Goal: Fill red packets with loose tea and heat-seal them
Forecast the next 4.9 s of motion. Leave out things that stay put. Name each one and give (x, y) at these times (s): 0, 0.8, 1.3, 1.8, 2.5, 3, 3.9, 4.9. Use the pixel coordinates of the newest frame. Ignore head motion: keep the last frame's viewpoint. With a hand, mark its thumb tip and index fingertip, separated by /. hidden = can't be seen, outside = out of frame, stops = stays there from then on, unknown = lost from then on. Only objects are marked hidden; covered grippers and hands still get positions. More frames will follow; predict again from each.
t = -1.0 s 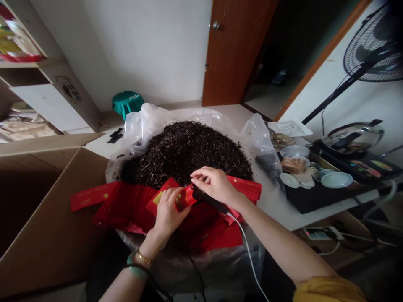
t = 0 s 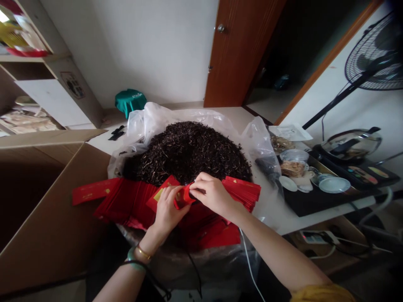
red tea packet with gold label: (184, 195) (182, 196) (182, 197) (179, 199) (178, 197) (177, 201) (180, 208) (180, 207)
left hand: (186, 200)/(184, 188) (186, 199)/(181, 189) (185, 200)/(183, 190) (181, 202)/(182, 187) (183, 201)/(181, 192) (183, 198)/(177, 192) (179, 195)/(173, 196) (189, 204)/(188, 199)
right hand: (190, 190)/(187, 191) (192, 194)/(187, 194) (188, 195)/(186, 205) (180, 210)/(184, 208) (181, 199)/(183, 200) (185, 197)/(176, 194) (187, 197)/(183, 187) (186, 196)/(184, 196)

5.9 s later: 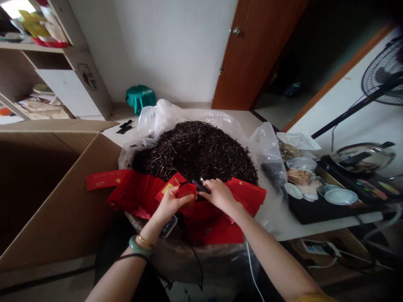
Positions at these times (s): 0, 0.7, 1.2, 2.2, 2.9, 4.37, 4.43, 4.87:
red tea packet with gold label: (187, 196) (187, 196) (187, 196) (187, 197) (190, 203) (190, 207) stops
black handheld heat sealer: (203, 187) (203, 187) (207, 186) (213, 174) (204, 194) (203, 190) stops
left hand: (195, 196)/(194, 192) (195, 195)/(194, 191) (196, 196)/(195, 191) (195, 197)/(194, 195) (200, 205)/(197, 201) (200, 206)/(199, 201) (200, 205)/(198, 201) (197, 198)/(195, 196)
right hand: (201, 192)/(203, 189) (199, 191)/(203, 188) (202, 190)/(202, 179) (215, 173)/(211, 178) (199, 204)/(205, 195) (200, 196)/(207, 193) stops

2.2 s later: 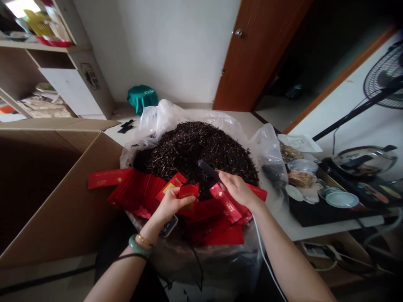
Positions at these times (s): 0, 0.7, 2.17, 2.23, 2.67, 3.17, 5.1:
red tea packet with gold label: (188, 197) (191, 203) (191, 207) (190, 207) (189, 206) (182, 199) hidden
black handheld heat sealer: (215, 174) (205, 195) (205, 191) (205, 191) (204, 189) (215, 187) (209, 204)
left hand: (197, 197)/(195, 195) (201, 206)/(198, 201) (201, 206)/(199, 201) (201, 206)/(199, 201) (198, 198)/(196, 197) (190, 187)/(186, 184) (85, 176)/(88, 166)
right hand: (217, 174)/(212, 178) (200, 205)/(206, 195) (201, 197)/(208, 193) (201, 196)/(208, 193) (201, 195)/(207, 192) (213, 194)/(215, 186) (226, 172)/(228, 180)

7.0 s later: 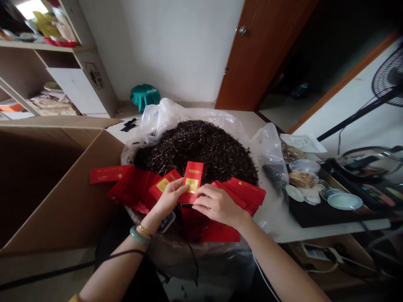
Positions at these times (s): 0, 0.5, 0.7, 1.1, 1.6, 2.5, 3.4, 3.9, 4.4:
red tea packet with gold label: (191, 182) (196, 188) (196, 188) (193, 184) (205, 175) (200, 181) (194, 183) (196, 184) (198, 183)
left hand: (192, 185)/(196, 180) (198, 192)/(202, 187) (197, 191)/(200, 186) (187, 186)/(188, 175) (162, 174)/(163, 167) (187, 182)/(190, 184) (177, 173)/(186, 175) (178, 175)/(186, 176) (181, 181)/(178, 168)
right hand: (193, 204)/(195, 207) (206, 182)/(203, 166) (207, 181)/(202, 177) (205, 183)/(207, 190) (215, 175)/(221, 184) (202, 185)/(198, 181) (202, 184)/(194, 185) (201, 186)/(191, 188) (199, 186)/(191, 187)

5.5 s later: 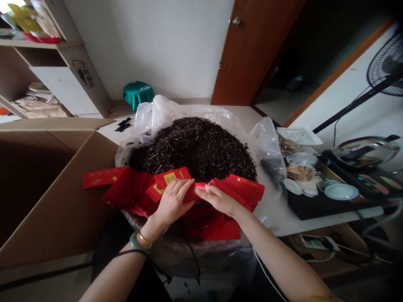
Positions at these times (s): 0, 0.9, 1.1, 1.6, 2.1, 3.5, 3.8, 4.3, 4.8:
red tea packet with gold label: (194, 191) (193, 193) (193, 192) (193, 192) (190, 191) (182, 179) (180, 176) (176, 174) (176, 174)
left hand: (192, 196)/(195, 180) (193, 199)/(196, 183) (193, 199)/(194, 183) (192, 197)/(192, 183) (189, 194)/(190, 183) (184, 185)/(179, 174) (183, 182)/(176, 171) (183, 179)/(174, 167) (182, 178)/(173, 167)
right hand: (194, 190)/(210, 200) (192, 194)/(198, 202) (193, 191)/(199, 201) (197, 184)/(200, 197) (201, 186)/(191, 191) (200, 158)/(201, 154) (206, 158)/(202, 153) (185, 168)/(178, 164) (195, 163)/(191, 159)

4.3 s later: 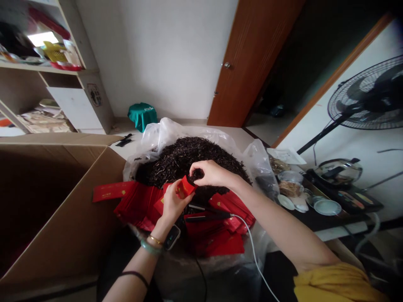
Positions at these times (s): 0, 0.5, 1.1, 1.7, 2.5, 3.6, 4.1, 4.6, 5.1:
red tea packet with gold label: (184, 188) (185, 188) (184, 188) (184, 188) hidden (192, 197) (196, 198) (195, 203) (195, 208)
right hand: (196, 181)/(190, 178) (201, 178)/(197, 174) (206, 198)/(199, 191) (200, 177)/(197, 172) (195, 181)/(190, 176) (197, 196)/(197, 192) (201, 198)/(197, 195) (201, 199)/(196, 193) (200, 196)/(198, 199)

